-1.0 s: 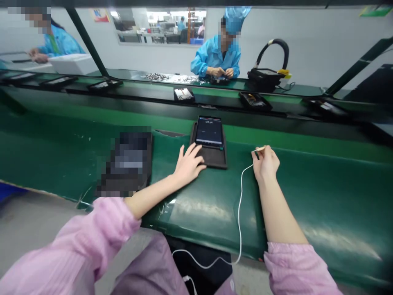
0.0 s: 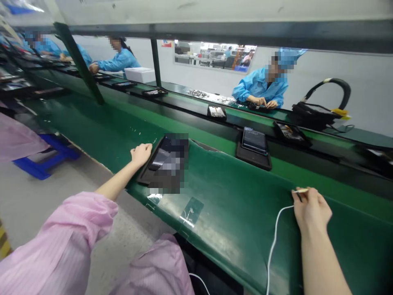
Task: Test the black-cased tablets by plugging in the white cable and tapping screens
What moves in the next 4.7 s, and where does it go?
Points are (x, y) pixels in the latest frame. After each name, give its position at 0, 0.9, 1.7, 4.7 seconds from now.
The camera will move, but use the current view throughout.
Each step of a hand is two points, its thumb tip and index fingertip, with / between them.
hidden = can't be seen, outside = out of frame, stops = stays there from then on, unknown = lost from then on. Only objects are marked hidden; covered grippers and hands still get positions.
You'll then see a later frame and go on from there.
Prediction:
black-cased tablet: (168, 160) (221, 210) (222, 208) (222, 207)
white cable: (271, 250) (257, 285) (256, 250) hidden
left hand: (159, 147)/(156, 142) (210, 221)/(205, 187) (213, 236)/(208, 190) (216, 214)/(213, 186)
right hand: (307, 183)/(309, 191) (260, 172)/(263, 176) (230, 165)/(235, 170) unknown

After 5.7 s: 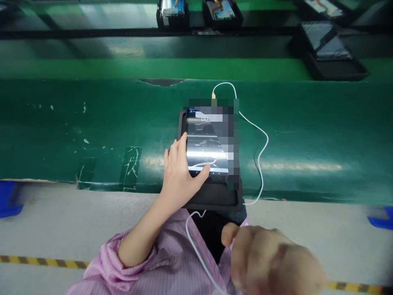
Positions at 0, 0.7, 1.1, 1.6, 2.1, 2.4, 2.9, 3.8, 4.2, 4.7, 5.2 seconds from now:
black-cased tablet: hidden hidden (197, 153) (182, 151) (191, 154) (197, 148) (227, 86) outside stops
white cable: (260, 162) (256, 162) (256, 162) (256, 165) (256, 166) (257, 167) (262, 158) (270, 142) (228, 72) (244, 75) (258, 92)
left hand: (205, 165)/(189, 133) (205, 164)/(188, 133) (213, 183)/(190, 136) (214, 181)/(187, 135) (211, 181)/(192, 138) (209, 184)/(189, 144) (211, 154)/(207, 123) (213, 102)/(214, 102) (213, 82)/(214, 98) (220, 86)/(220, 95) (234, 94)/(229, 102)
right hand: outside/(217, 287) (215, 258)/(201, 262) (251, 142)/(241, 143) (206, 97)/(213, 103) (211, 92)/(215, 94) (246, 59)/(247, 77) (304, 70)/(293, 87) (303, 66)/(291, 81) (207, 77)/(208, 87) (220, 79)/(220, 86) (242, 92)/(238, 99)

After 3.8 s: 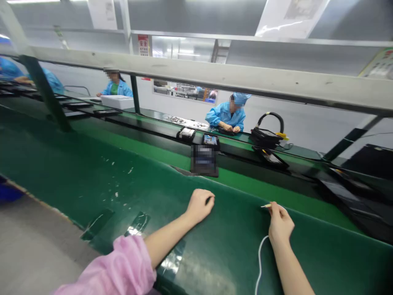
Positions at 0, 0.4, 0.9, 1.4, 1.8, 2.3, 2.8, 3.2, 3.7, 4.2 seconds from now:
white cable: (260, 258) (224, 184) (234, 190) (243, 205) (248, 210) (228, 198) (232, 208) stops
left hand: (213, 197)/(213, 198) (215, 185)/(214, 195) (219, 189)/(219, 194) (227, 198)/(225, 202) (229, 204)/(226, 209) (211, 180)/(209, 190) stops
right hand: (270, 199)/(269, 204) (212, 183)/(211, 186) (219, 185)/(220, 188) (232, 200)/(231, 202) (234, 204)/(234, 205) (210, 182)/(212, 187) stops

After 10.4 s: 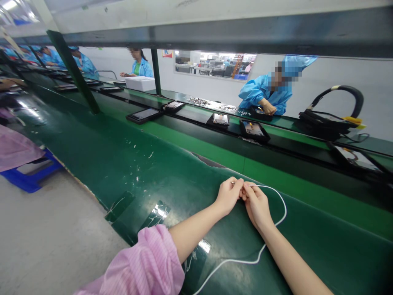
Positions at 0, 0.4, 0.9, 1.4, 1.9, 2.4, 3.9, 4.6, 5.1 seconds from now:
left hand: (246, 176)/(241, 189) (244, 178)/(240, 190) (244, 177)/(241, 190) (245, 177)/(240, 190) (244, 177)/(240, 190) (243, 179)/(241, 190) (244, 178)/(240, 190) (244, 178)/(240, 190) (231, 165)/(232, 178)

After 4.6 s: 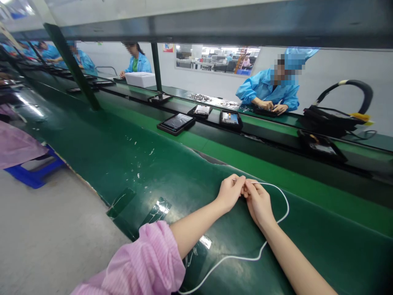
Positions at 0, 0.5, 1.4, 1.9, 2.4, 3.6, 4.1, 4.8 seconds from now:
black-cased tablet: (177, 123) (177, 123) (192, 126) (203, 144) (210, 252) (207, 264) (212, 272) (220, 278)
white cable: (282, 220) (283, 219) (281, 217) (281, 226) (261, 259) (249, 257) (258, 291) hidden
black tablet tray: (176, 125) (176, 125) (191, 128) (200, 147) (220, 293) (204, 213) stops
left hand: (247, 175)/(242, 187) (233, 162)/(233, 176) (191, 140)/(186, 136) (203, 161)/(199, 161) outside outside/(169, 225) (168, 217)/(185, 205) (168, 233)/(183, 229)
right hand: (247, 180)/(243, 185) (245, 180)/(243, 184) (244, 178)/(240, 183) (249, 179)/(241, 183) (236, 185)/(234, 189) (232, 187)/(233, 201) (253, 191)/(253, 224) (291, 220)/(306, 219)

